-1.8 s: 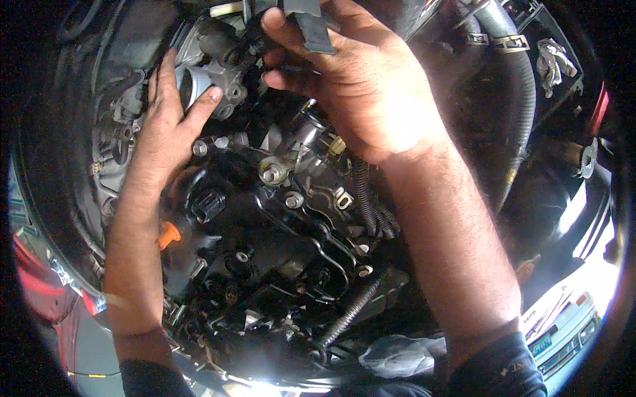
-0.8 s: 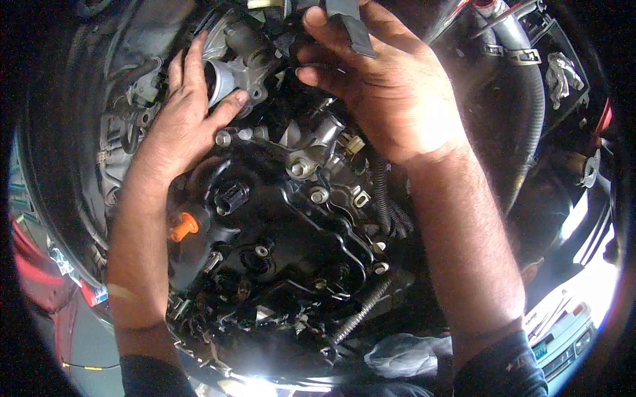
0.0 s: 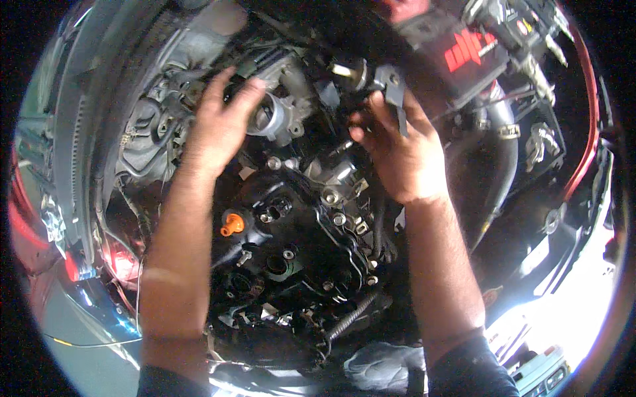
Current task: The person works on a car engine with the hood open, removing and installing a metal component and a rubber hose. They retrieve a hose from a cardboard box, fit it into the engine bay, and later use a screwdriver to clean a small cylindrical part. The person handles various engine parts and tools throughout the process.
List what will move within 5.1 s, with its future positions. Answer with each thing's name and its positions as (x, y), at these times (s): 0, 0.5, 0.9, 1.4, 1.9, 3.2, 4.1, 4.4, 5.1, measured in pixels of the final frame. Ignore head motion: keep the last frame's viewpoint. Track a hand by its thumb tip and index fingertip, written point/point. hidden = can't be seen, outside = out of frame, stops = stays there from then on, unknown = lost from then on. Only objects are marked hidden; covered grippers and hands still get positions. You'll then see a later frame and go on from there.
metal throttle body: (278, 104) (278, 104) (278, 104) (278, 104) (276, 102) (206, 155) outside (351, 389) (385, 383)
black valve with metal bracket: (378, 79) (395, 89) (393, 86) (387, 94) (381, 87) (377, 85) hidden hidden hidden
short black engine hose with clamp: hidden (212, 110) (226, 107) (215, 123) (199, 117) hidden hidden hidden hidden
left hand: (259, 84)/(236, 72) (217, 73)/(238, 80) (240, 76)/(240, 82) (248, 89)/(245, 86) (287, 136)/(252, 72) (121, 147)/(189, 136) outside (318, 377)/(355, 374) (292, 383)/(299, 378)
right hand: (377, 96)/(374, 85) (387, 104)/(393, 96) (403, 102)/(395, 101) (385, 108)/(389, 97) (377, 101)/(381, 91) (378, 101)/(377, 89) (354, 380)/(363, 339) (366, 392)/(371, 364) (392, 376)/(411, 344)

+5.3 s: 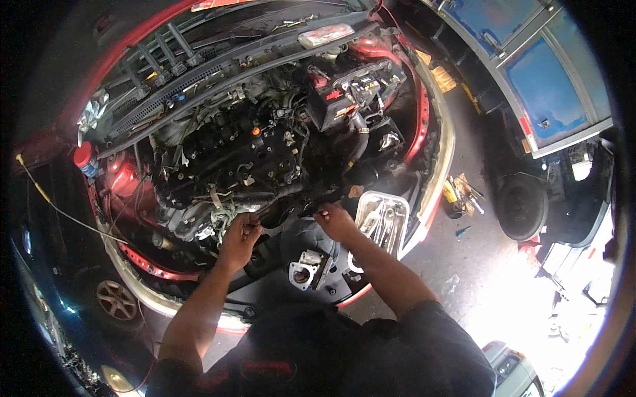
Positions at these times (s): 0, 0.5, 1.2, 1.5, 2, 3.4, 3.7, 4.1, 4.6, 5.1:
left hand: (258, 226)/(257, 222) (249, 44)/(246, 45) outside outside outside (304, 279)/(308, 252) (307, 294)/(309, 253) (312, 280)/(309, 245) (258, 185)/(255, 188) (259, 180)/(252, 166)
right hand: (313, 218)/(319, 210) (298, 223)/(308, 219) (298, 227)/(302, 222) (300, 228)/(305, 222) (300, 231)/(305, 226) (301, 222)/(307, 216) (300, 223)/(307, 218) (301, 221)/(306, 216) (303, 222)/(308, 218) (345, 158)/(348, 155)

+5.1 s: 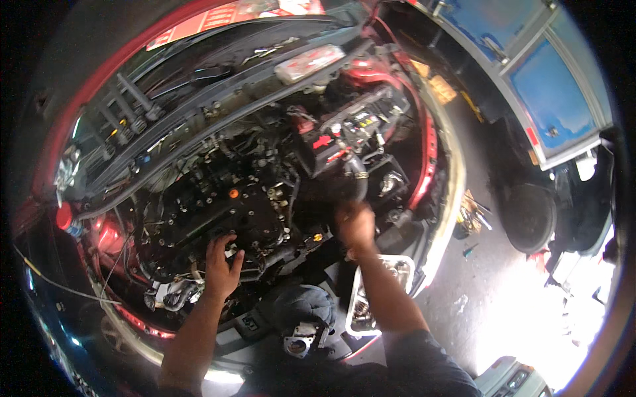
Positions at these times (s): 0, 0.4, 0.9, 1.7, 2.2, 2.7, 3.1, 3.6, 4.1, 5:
crumpled dirty rag: (392, 183) (393, 181) (395, 178) (386, 204) (244, 141) (257, 164) (256, 169) (253, 166) stops
left hand: (242, 253)/(233, 238) (205, 216)/(200, 208) (217, 187)/(213, 195) (219, 185)/(216, 194) (220, 185)/(217, 193) (221, 183)/(216, 192) (222, 185)/(218, 193) (222, 185)/(216, 192) (221, 187)/(217, 194) (217, 187)/(211, 191)
right hand: (341, 211)/(344, 207) (380, 184)/(382, 182) (398, 174)/(401, 172) (381, 192)/(391, 187) (251, 147)/(251, 126) (268, 158)/(258, 150) (263, 168)/(260, 158) (237, 154)/(252, 145) (282, 165)/(282, 153) (289, 174)/(284, 154)

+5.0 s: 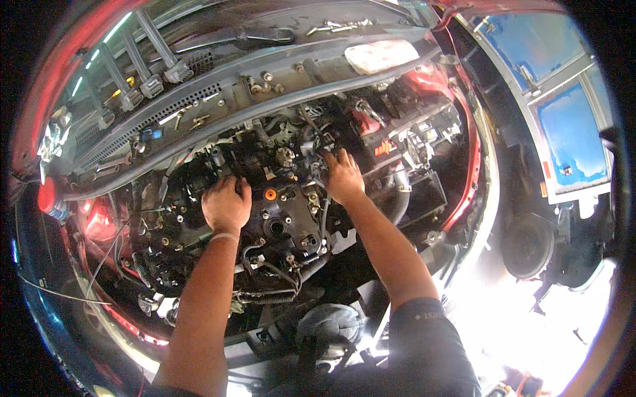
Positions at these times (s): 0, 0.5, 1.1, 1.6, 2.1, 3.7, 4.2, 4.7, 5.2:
metal throttle body: hidden (329, 369) (389, 295) (431, 187) (432, 196) stops
right hand: (328, 174)/(327, 150) (317, 368)/(314, 339) (390, 293)/(405, 273) (429, 187)/(430, 191) (433, 190)/(436, 198) (267, 383)/(263, 368) outside outside (79, 258)/(80, 246)

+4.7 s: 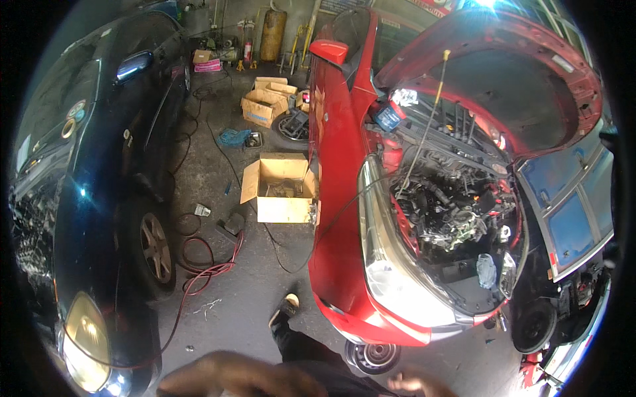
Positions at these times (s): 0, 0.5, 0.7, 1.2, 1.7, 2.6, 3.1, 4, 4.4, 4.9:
long curved rubber hose with bracket: hidden (294, 187) (294, 187) (294, 187) (294, 187) (294, 188) (293, 180) (312, 206) (377, 350) (378, 379)
short bent rubber hose: hidden hidden hidden hidden (290, 224) (285, 205) (282, 194) (252, 229) (297, 304) (378, 384)
left hand: (269, 396)/outside (250, 294)/(250, 299) (261, 254)/(256, 262) (279, 206)/(277, 209) (284, 222)/(282, 221) (299, 202)/(294, 208) (291, 196)/(289, 197) (255, 238)/(253, 234) (293, 310)/(291, 309) (373, 387)/(366, 387)
right hand: (387, 372)/(382, 363) (386, 159)/(391, 156) (390, 159)/(393, 159) (350, 171)/(354, 171) (341, 183)/(345, 184) (340, 188)/(345, 188) (345, 185)/(351, 185) (302, 228)/(330, 224) (353, 358)/(370, 359) outside

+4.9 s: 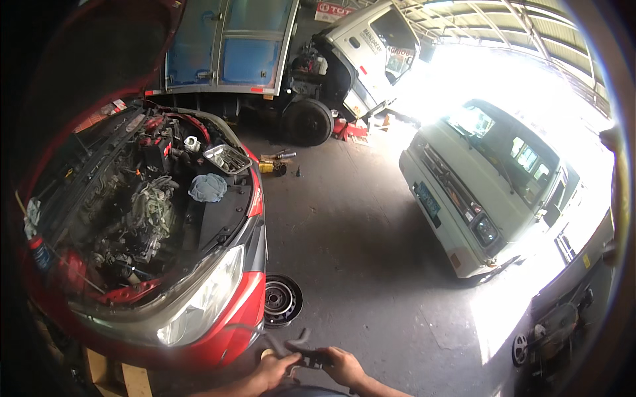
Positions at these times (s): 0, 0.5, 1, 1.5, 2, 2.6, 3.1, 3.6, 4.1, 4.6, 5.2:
long curved rubber hose with bracket: (288, 353) (335, 275) (291, 166) (226, 154) (214, 106) (178, 113) (153, 149) (147, 142) (201, 159) (206, 136) (173, 152)
short bent rubber hose: (298, 342) (314, 261) (200, 256) (209, 245) (213, 241) (207, 220) stops
left hand: (299, 354)/(300, 358) (329, 281)/(330, 287) (220, 266)/(217, 273) (222, 253)/(216, 260) (219, 255)/(213, 256) (168, 195)/(167, 207) (131, 127)/(136, 132) (129, 116)/(125, 128) (219, 157)/(210, 150) (204, 209)/(201, 212) (140, 181)/(140, 187)
right hand: (322, 362)/(320, 351) (354, 284)/(350, 274) (309, 169)/(288, 160) (241, 144)/(225, 142) (233, 98)/(225, 101) (202, 92)/(190, 93) (178, 106)/(168, 115) (193, 128)/(185, 143) (206, 156)/(204, 166) (211, 130)/(206, 129) (175, 139)/(172, 140)

